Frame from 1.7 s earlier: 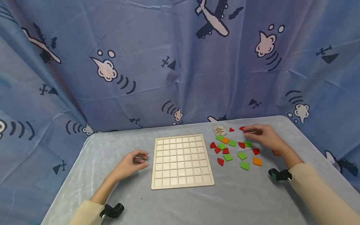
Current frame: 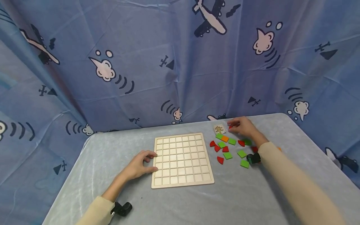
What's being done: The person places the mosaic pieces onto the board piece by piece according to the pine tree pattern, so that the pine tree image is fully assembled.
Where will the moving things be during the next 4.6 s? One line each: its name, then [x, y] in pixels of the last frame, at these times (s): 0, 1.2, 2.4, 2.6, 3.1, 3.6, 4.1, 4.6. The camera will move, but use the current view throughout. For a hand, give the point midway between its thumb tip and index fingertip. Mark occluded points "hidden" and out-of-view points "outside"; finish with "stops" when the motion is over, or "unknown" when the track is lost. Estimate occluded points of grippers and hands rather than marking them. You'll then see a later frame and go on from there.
small red triangle tile: [231, 127] [234, 128] [218, 139] [209, 139] [189, 138] [183, 135] [181, 136] [179, 139]
right hand: [234, 127] [239, 130] [223, 138] [213, 139] [194, 138] [189, 135] [187, 136] [184, 138]

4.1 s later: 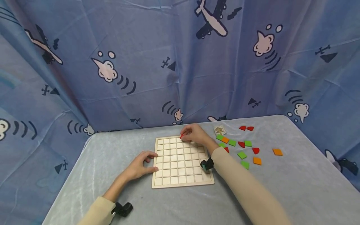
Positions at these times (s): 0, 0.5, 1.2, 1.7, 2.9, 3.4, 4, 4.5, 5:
right hand: [188, 136] [185, 139] [184, 139] [184, 139] [219, 130] [222, 137] [217, 142] stops

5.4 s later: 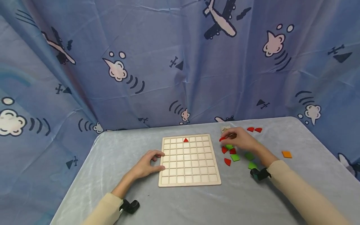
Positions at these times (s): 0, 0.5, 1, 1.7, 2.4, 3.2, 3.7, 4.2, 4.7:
red quarter-circle tile: [222, 139] [225, 139] [213, 139] [206, 141] [194, 141] [184, 143] [179, 144] stops
right hand: [227, 140] [229, 139] [217, 138] [212, 139] [201, 139] [190, 141] [187, 142] stops

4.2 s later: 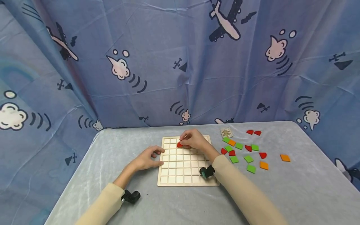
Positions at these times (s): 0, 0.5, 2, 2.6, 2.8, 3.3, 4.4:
right hand: [186, 142] [186, 143] [187, 144] [187, 144] [190, 142] [206, 139] [228, 149]

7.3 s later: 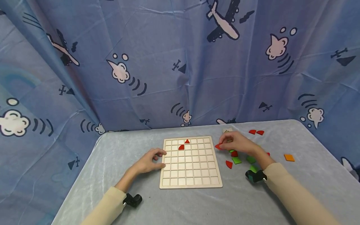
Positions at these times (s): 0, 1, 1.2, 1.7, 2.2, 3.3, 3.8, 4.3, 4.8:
red quarter-circle tile: [218, 146] [210, 140] [206, 142] [199, 144] [196, 146] stops
right hand: [225, 145] [213, 140] [210, 140] [204, 142] [200, 144] [200, 145] [199, 145] [199, 146] [194, 141]

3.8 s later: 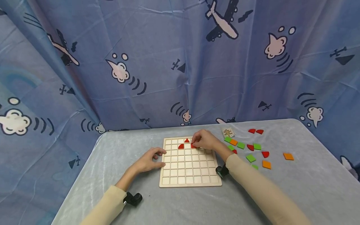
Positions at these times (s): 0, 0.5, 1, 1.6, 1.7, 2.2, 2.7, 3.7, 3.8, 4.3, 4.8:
right hand: [199, 144] [198, 146] [193, 141] [192, 141] [192, 141] [193, 141] [206, 133] [240, 139] [241, 139] [244, 142] [244, 145]

